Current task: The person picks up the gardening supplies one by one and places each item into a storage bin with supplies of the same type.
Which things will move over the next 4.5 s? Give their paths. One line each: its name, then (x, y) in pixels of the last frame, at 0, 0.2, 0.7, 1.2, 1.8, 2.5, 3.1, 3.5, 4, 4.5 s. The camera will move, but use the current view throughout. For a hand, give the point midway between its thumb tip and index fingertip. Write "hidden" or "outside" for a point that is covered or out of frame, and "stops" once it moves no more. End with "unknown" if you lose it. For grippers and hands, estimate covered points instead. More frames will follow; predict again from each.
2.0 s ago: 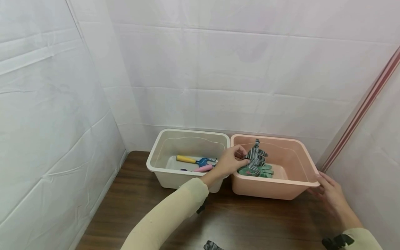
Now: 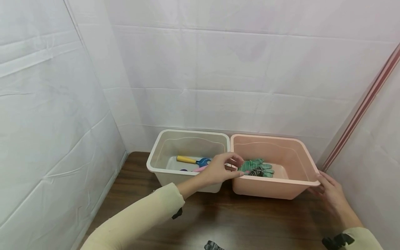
grey and black striped glove: (214, 247) (214, 247) (214, 247) (214, 247) (214, 247) (214, 247) (214, 246) (221, 246) (226, 234) (229, 235)
left hand: (238, 166) (235, 167) (232, 175) (230, 183) (225, 209) (216, 237) (216, 244) (213, 236) (213, 218) (221, 223)

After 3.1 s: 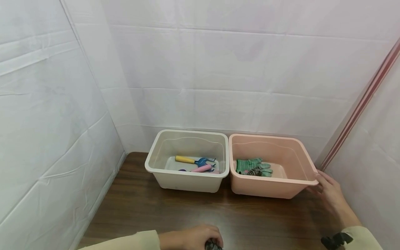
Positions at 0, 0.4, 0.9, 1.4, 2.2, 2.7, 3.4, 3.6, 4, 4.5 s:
grey and black striped glove: (213, 246) (220, 246) (225, 235) (228, 235) (230, 229) (231, 213) (235, 206) (237, 202) (240, 195) (246, 182)
left hand: (215, 244) (212, 236) (211, 218) (219, 223) (219, 221) (219, 206) (221, 198) (222, 195) (226, 190) (230, 178)

